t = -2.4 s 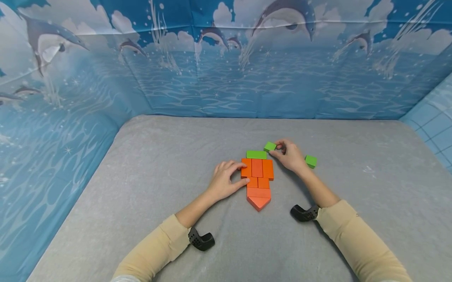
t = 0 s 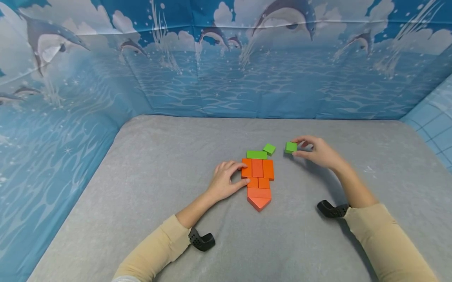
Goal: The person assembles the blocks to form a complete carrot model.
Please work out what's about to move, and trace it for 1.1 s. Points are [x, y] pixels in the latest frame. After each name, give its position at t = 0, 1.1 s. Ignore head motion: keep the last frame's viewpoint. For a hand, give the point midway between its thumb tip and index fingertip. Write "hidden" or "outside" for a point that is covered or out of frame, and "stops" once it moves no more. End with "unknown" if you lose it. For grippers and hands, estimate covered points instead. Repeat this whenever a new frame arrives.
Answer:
small green cube block: [291, 147] [245, 145]
right hand: [299, 148] [253, 144]

